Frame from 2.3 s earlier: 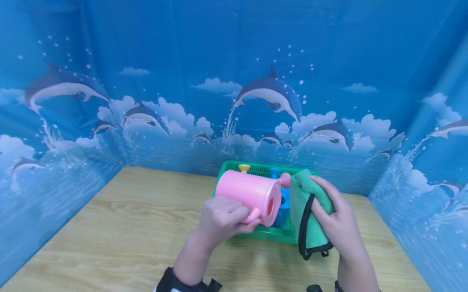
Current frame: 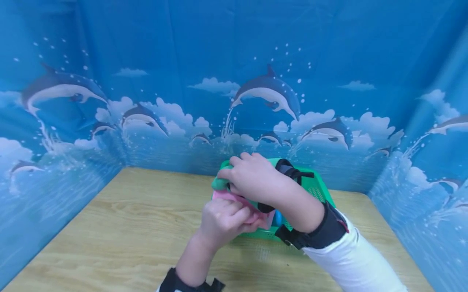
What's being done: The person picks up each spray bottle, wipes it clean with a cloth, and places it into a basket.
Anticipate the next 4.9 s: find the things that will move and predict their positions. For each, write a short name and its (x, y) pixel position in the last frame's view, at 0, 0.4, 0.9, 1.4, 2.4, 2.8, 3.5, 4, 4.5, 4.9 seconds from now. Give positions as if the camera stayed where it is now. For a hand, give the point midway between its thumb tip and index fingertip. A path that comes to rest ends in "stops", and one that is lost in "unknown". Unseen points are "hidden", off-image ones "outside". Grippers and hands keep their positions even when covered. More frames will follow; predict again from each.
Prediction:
green cloth with black trim: (252, 173) (240, 188) (280, 199) (265, 193) (282, 192) (292, 193) (262, 186) (272, 185) (294, 192) (275, 187)
left hand: (253, 217) (251, 221) (246, 219) (247, 225) (245, 225) (246, 226) (254, 234) (248, 229) (247, 229) (249, 233)
right hand: (224, 180) (231, 186) (254, 188) (241, 186) (251, 183) (261, 182) (235, 180) (244, 178) (263, 181) (248, 178)

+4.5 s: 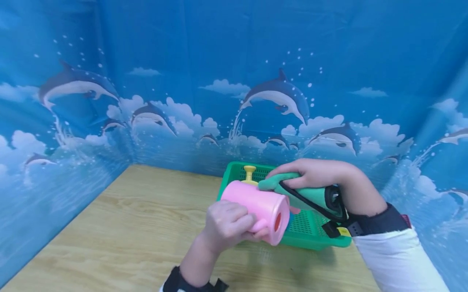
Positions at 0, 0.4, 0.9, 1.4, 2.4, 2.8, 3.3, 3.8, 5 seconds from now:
pink watering can: (257, 208) (258, 211) (263, 215) (255, 209) (261, 213) (254, 210) (254, 212) (263, 216) (257, 215)
green cloth with black trim: (303, 195) (283, 189) (275, 187) (297, 193) (272, 187) (289, 194) (308, 203) (281, 190) (304, 199)
left hand: (255, 230) (258, 233) (260, 234) (251, 229) (256, 232) (248, 228) (250, 228) (257, 236) (246, 228)
right hand: (271, 183) (256, 180) (247, 178) (267, 181) (248, 179) (258, 184) (272, 195) (255, 180) (272, 189)

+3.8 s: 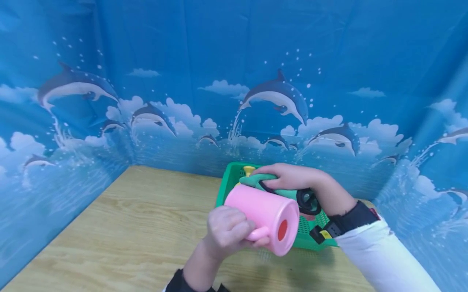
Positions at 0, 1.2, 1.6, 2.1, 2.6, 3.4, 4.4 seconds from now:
pink watering can: (263, 216) (257, 215) (254, 212) (250, 208) (248, 204) (248, 200) (263, 209)
green cloth with black trim: (281, 191) (303, 199) (305, 192) (312, 184) (325, 197) (342, 228) (354, 229)
left hand: (256, 236) (245, 229) (243, 224) (240, 217) (236, 212) (230, 196) (246, 191)
right hand: (254, 181) (271, 190) (279, 175) (293, 161) (315, 171) (337, 199) (352, 199)

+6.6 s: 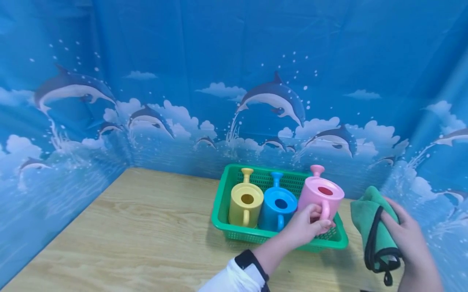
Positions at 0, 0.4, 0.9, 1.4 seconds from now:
pink watering can: (320, 200) (320, 202) (312, 208) (310, 211)
left hand: (330, 218) (329, 224) (322, 232) (313, 236)

